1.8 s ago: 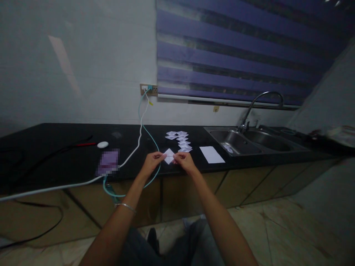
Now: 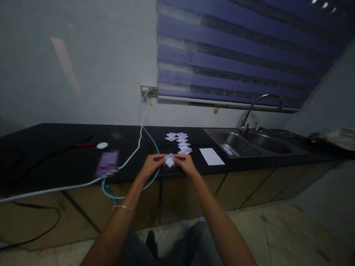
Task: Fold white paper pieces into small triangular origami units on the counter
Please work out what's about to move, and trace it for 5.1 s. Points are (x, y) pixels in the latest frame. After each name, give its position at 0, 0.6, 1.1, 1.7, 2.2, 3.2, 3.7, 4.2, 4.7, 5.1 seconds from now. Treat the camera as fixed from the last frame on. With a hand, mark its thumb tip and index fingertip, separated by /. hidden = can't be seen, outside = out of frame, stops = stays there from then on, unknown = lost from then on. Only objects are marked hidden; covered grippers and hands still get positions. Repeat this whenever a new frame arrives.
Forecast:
left hand: (167, 159)/(169, 155) (166, 159)/(166, 155) (166, 159)/(169, 155) (167, 160)/(169, 158) (167, 161)/(168, 159) (170, 158)/(169, 168) (167, 157)/(166, 172) (170, 160)/(168, 168) (168, 156)/(168, 165) (169, 164)/(170, 170)
right hand: (174, 160)/(172, 156) (175, 160)/(171, 158) (174, 159)/(172, 155) (173, 161)/(171, 158) (173, 162)/(169, 159) (171, 160)/(171, 164) (173, 162)/(172, 163) (172, 161)/(171, 163) (170, 160)/(169, 160) (171, 164)/(173, 162)

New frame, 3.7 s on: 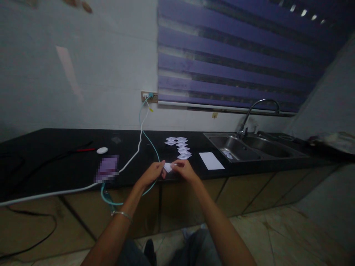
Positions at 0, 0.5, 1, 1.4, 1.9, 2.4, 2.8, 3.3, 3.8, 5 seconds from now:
left hand: (166, 161)/(166, 176) (170, 164)/(168, 173) (168, 161)/(167, 170) (169, 168)/(169, 175) (169, 165)/(170, 167) unknown
right hand: (172, 166)/(171, 167) (171, 166)/(170, 168) (169, 164)/(168, 165) (171, 168)/(172, 166) (171, 165)/(170, 163) (175, 162)/(171, 159) (172, 164)/(170, 159) (171, 163)/(171, 163) (176, 158)/(175, 159) (171, 162)/(171, 161)

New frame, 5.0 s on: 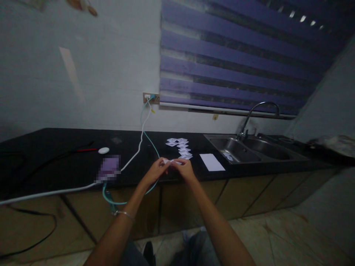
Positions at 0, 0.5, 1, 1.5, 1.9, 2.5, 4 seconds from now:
small folded white paper unit: (170, 162) (171, 163) (172, 163) (170, 162) (169, 163) (171, 146) (172, 147)
white rectangular paper sheet: (212, 163) (212, 163) (212, 163) (212, 163) (212, 163) (212, 163) (206, 158)
left hand: (170, 161)/(170, 163) (171, 163)/(170, 171) (168, 160)/(168, 169) (168, 160)/(167, 168) (168, 159)/(167, 168) (167, 159)/(165, 162) (166, 159)/(166, 164)
right hand: (172, 162)/(172, 162) (172, 164)/(172, 162) (173, 163)/(172, 161) (174, 163)/(171, 162) (174, 163)/(171, 163) (174, 147)/(173, 146) (206, 164)/(206, 164)

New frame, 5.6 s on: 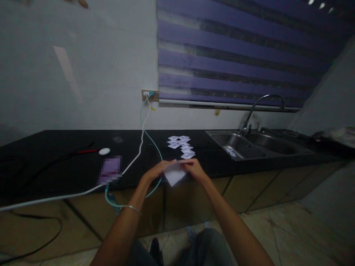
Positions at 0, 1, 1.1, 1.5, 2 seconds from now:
white rectangular paper sheet: (175, 173) (176, 165) stops

